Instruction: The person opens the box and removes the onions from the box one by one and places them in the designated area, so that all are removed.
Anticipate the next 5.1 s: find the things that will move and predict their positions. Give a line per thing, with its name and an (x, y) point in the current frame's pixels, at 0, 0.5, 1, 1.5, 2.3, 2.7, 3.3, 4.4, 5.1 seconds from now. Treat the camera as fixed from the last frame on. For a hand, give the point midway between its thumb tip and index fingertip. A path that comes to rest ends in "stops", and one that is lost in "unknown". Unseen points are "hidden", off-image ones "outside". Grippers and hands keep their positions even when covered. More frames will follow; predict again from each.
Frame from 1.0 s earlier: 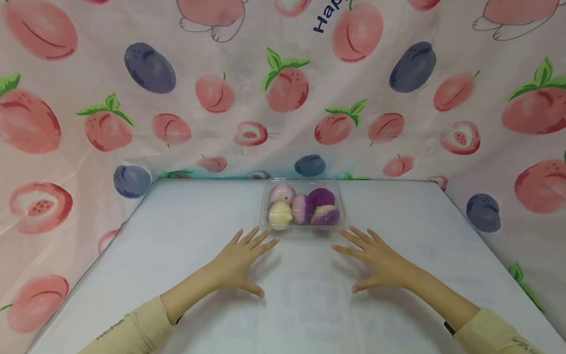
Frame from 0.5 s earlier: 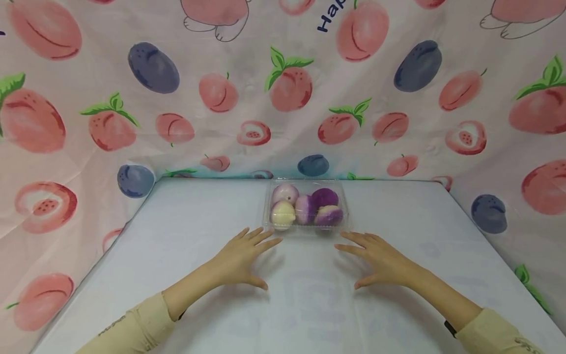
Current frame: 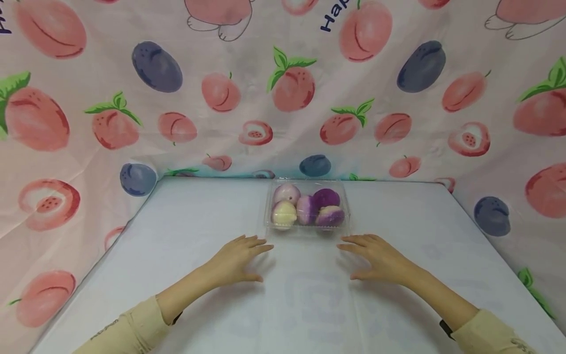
left hand: (269, 264) (263, 255) (253, 237) (256, 226) (260, 219) (266, 222) stops
right hand: (345, 261) (339, 250) (322, 242) (302, 234) (276, 221) (267, 219) (266, 225) (268, 224) (305, 223)

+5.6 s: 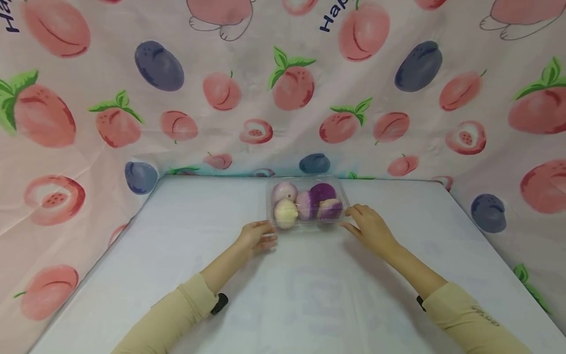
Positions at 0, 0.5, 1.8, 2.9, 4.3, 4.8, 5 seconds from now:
left hand: (272, 224) (289, 230) (285, 222) (287, 227) (279, 208) stops
right hand: (345, 220) (355, 212) (347, 220) (350, 211) (353, 198) (354, 187) (354, 182)

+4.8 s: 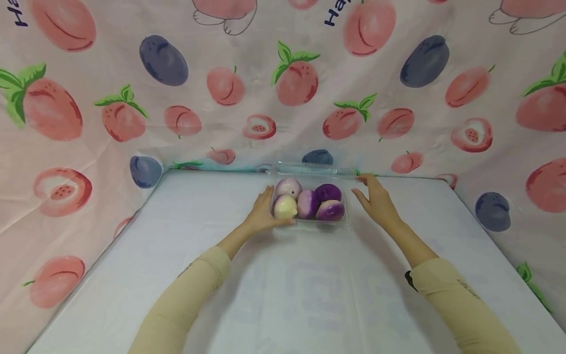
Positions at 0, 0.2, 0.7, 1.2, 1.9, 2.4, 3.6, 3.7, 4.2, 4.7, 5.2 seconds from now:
clear plastic clamshell box: (309, 202) (309, 201) (308, 201) (308, 201) (310, 213) (314, 224) (313, 230) stops
cream and purple onion: (331, 210) (331, 210) (331, 210) (331, 210) (331, 210) (331, 210) (331, 210) (331, 210) (331, 210) (331, 210) (333, 239)
left hand: (284, 202) (284, 201) (282, 200) (282, 202) (282, 216) (284, 226) (283, 233) stops
right hand: (357, 184) (357, 178) (355, 167) (353, 170) (358, 168) (355, 175) (349, 191) (349, 189) (344, 199) (339, 222) (338, 228)

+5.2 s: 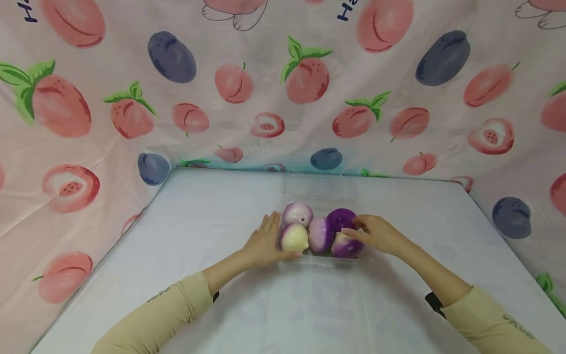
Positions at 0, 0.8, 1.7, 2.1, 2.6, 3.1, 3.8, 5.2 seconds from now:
cream and purple onion: (348, 244) (347, 245) (350, 242) (356, 239) (355, 233) (363, 231) (376, 220) (381, 208)
right hand: (347, 229) (346, 243) (352, 236) (355, 233) (357, 228) (367, 227) (382, 220) (385, 206)

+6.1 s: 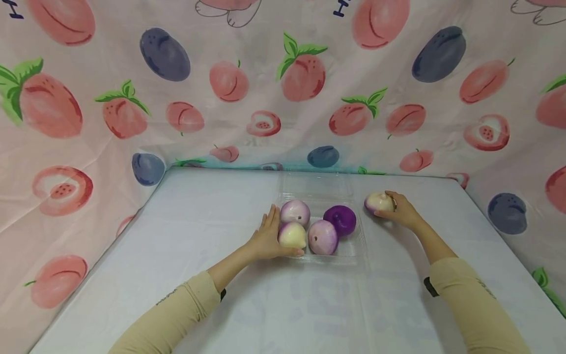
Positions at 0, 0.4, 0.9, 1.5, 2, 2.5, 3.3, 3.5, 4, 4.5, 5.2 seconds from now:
right hand: (382, 202) (380, 202) (381, 201) (380, 199) (379, 198) (371, 201) (353, 211) (349, 212) (346, 218) (344, 223) (343, 223)

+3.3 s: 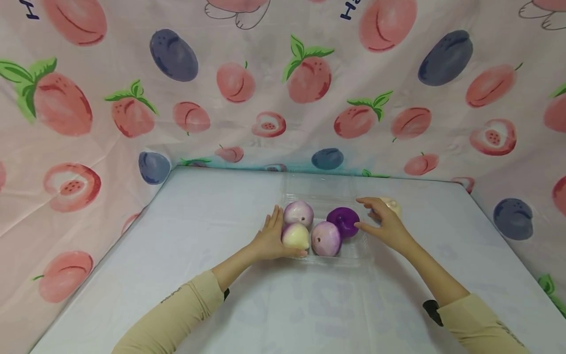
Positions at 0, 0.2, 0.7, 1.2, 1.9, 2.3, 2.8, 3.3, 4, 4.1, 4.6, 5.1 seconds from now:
dark purple onion: (342, 222) (342, 222) (342, 222) (343, 223) (343, 223) (344, 224) (346, 219) (349, 216) (352, 213) (353, 212) (367, 206) (383, 204)
right hand: (357, 213) (353, 214) (349, 220) (347, 225) (346, 224) (347, 224) (349, 220) (352, 216) (356, 213) (357, 213) (371, 208) (386, 205)

